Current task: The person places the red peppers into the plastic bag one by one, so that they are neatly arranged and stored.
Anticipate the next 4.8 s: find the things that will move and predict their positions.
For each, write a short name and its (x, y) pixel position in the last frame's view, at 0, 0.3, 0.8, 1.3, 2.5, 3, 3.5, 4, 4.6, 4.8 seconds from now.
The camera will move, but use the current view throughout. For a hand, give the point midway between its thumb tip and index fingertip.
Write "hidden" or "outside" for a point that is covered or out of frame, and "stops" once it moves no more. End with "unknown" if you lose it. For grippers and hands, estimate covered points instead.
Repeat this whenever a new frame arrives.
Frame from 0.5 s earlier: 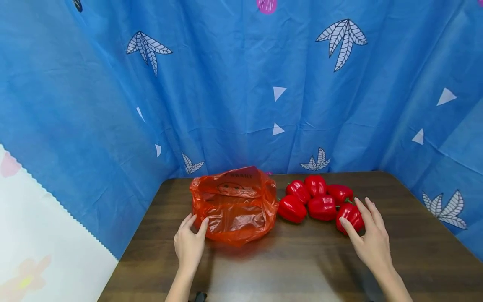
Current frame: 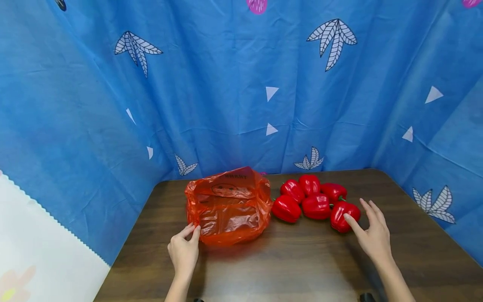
red bell pepper: (345, 216) (345, 216) (345, 215) (345, 215) (342, 208) (326, 195) (296, 183) (255, 179) (222, 189) (219, 195)
right hand: (356, 208) (355, 209) (351, 215) (351, 218) (349, 210) (332, 196) (302, 184) (259, 179) (224, 188) (220, 194)

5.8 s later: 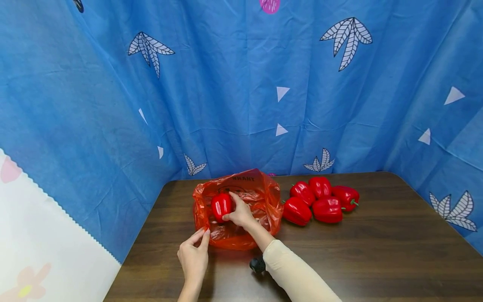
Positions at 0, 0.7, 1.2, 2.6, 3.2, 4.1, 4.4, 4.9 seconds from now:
right hand: (225, 207) (224, 208) (225, 206) (309, 194) (315, 196) (304, 208) (302, 211) (297, 214)

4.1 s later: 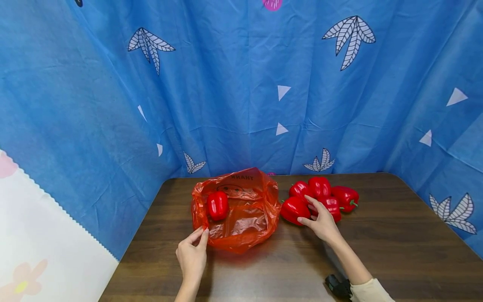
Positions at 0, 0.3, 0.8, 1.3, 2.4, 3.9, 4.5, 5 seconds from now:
red bell pepper: (294, 211) (293, 211) (291, 212) (291, 212) (300, 200) (236, 190) (238, 200) (236, 201)
right hand: (303, 208) (301, 210) (296, 214) (296, 215) (308, 201) (239, 192) (240, 202) (239, 205)

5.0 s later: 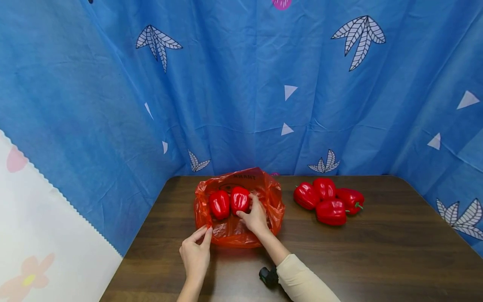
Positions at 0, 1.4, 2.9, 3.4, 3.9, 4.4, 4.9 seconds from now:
right hand: (242, 204) (250, 206) (336, 200) (337, 207) stops

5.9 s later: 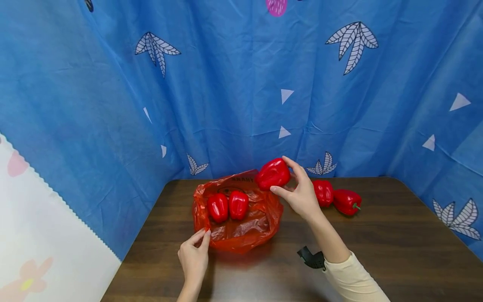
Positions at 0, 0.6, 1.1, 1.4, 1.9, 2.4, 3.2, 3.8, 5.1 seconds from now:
red bell pepper: (273, 174) (252, 191) (255, 198) (256, 202) stops
right hand: (277, 173) (252, 190) (255, 196) (254, 200) (256, 200) (262, 195) (310, 190) (350, 189) (350, 202)

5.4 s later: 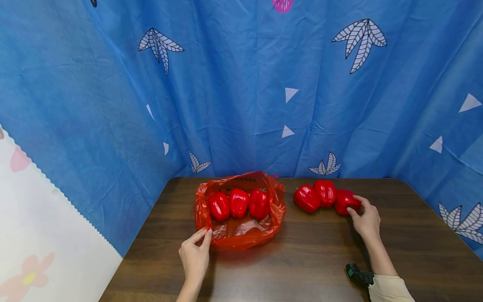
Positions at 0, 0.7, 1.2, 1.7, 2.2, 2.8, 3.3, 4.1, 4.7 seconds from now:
red bell pepper: (347, 202) (347, 202) (348, 202) (348, 202) (350, 202) (347, 182) (303, 174) (232, 210) (223, 226)
right hand: (355, 204) (357, 205) (357, 205) (355, 203) (359, 203) (356, 186) (311, 180) (234, 213) (224, 229)

